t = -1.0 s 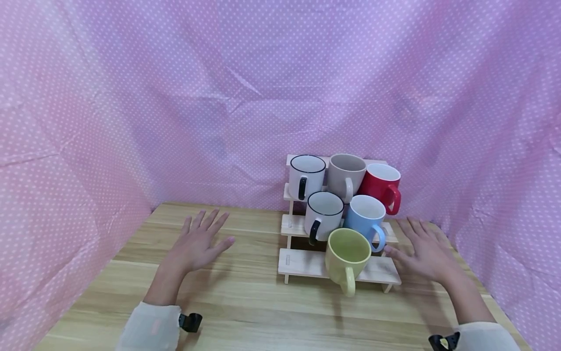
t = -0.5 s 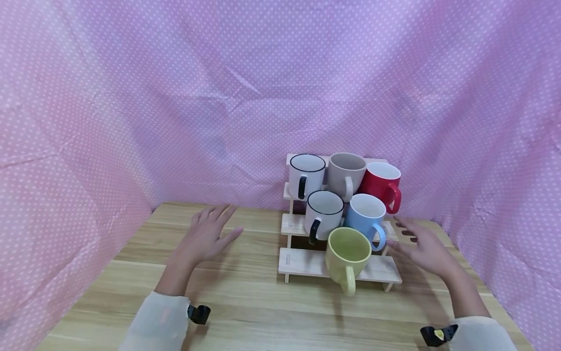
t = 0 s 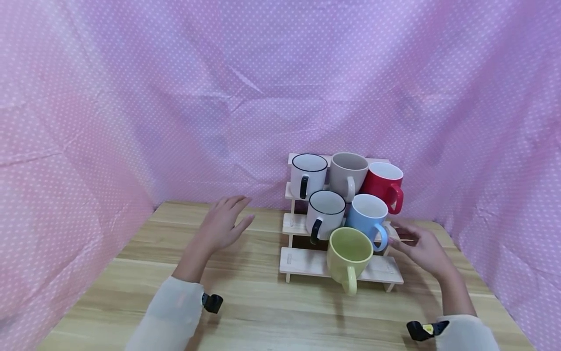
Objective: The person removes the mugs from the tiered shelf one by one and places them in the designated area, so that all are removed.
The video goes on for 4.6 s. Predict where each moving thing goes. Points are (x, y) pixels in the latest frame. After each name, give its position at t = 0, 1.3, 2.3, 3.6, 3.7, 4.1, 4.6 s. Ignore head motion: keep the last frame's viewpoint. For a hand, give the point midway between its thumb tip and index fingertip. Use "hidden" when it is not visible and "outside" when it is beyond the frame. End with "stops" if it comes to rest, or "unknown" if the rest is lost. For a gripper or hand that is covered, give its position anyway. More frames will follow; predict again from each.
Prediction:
white mug with black rim and handle: (309, 175) (309, 175) (309, 175) (306, 175) (304, 175) (290, 172) (263, 173)
left hand: (250, 208) (291, 184) (303, 186) (295, 180) (293, 180) (273, 179) (246, 180)

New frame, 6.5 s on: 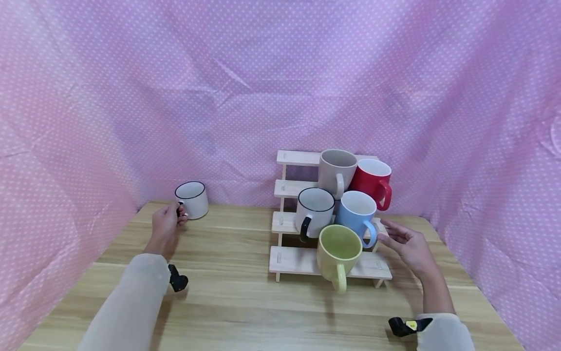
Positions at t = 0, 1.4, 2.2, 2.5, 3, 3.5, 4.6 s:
left hand: (176, 207) (195, 182) (257, 173) (282, 179) (311, 184) (337, 193) (342, 190)

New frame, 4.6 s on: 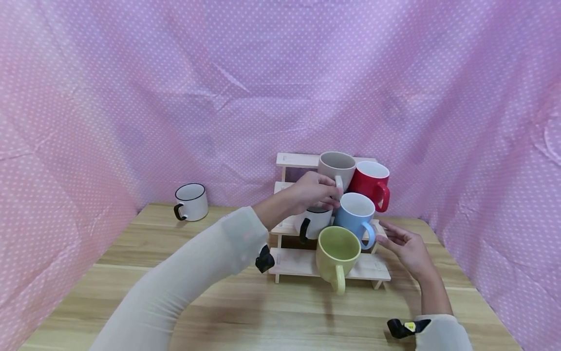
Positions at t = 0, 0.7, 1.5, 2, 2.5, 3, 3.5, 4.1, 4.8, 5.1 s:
gray mug: (337, 171) (337, 171) (337, 168) (322, 157) (295, 144) (266, 144) (243, 148) (232, 169) (229, 188) (226, 195)
left hand: (342, 193) (343, 188) (336, 182) (320, 171) (292, 158) (262, 158) (238, 160) (225, 180) (220, 201) (217, 207)

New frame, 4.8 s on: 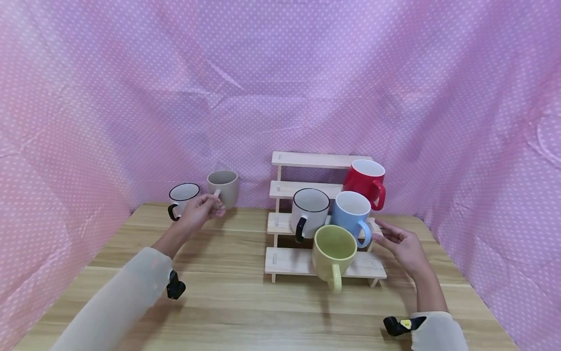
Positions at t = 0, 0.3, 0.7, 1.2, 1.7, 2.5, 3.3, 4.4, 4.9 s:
gray mug: (224, 188) (221, 195) (215, 197) (215, 199) stops
left hand: (214, 201) (212, 207) (205, 212) (204, 214) (204, 215) (198, 199) (240, 172) (327, 173) (363, 182)

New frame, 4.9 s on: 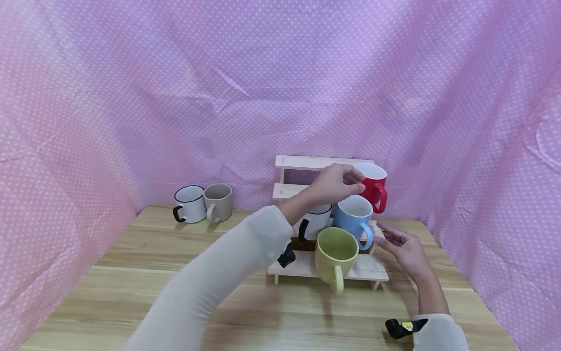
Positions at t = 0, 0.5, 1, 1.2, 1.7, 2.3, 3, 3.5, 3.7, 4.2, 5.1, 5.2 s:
red mug: (370, 184) (370, 184) (370, 184) (370, 184) (370, 184) (369, 181) (370, 181) (371, 181) (373, 180) (368, 169) (333, 146) (326, 145)
left hand: (365, 184) (378, 194) (383, 201) (385, 203) (386, 204) (389, 201) (390, 194) (390, 190) (389, 190) (384, 178) (340, 163) (332, 163)

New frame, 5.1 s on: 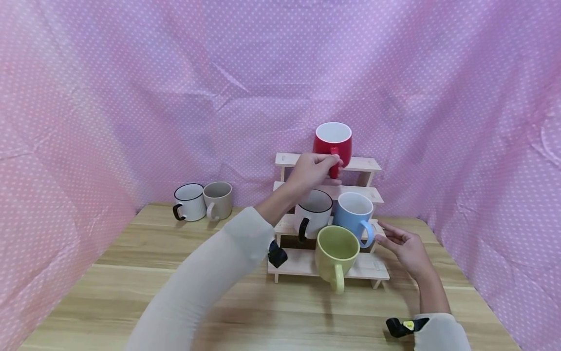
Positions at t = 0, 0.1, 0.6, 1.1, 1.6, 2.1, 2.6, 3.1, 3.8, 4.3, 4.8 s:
red mug: (333, 144) (327, 143) (290, 142) (256, 154) (246, 170) (245, 185) (245, 199) (245, 203) stops
left hand: (341, 161) (332, 161) (289, 162) (254, 172) (239, 186) (238, 201) (238, 214) (239, 216) stops

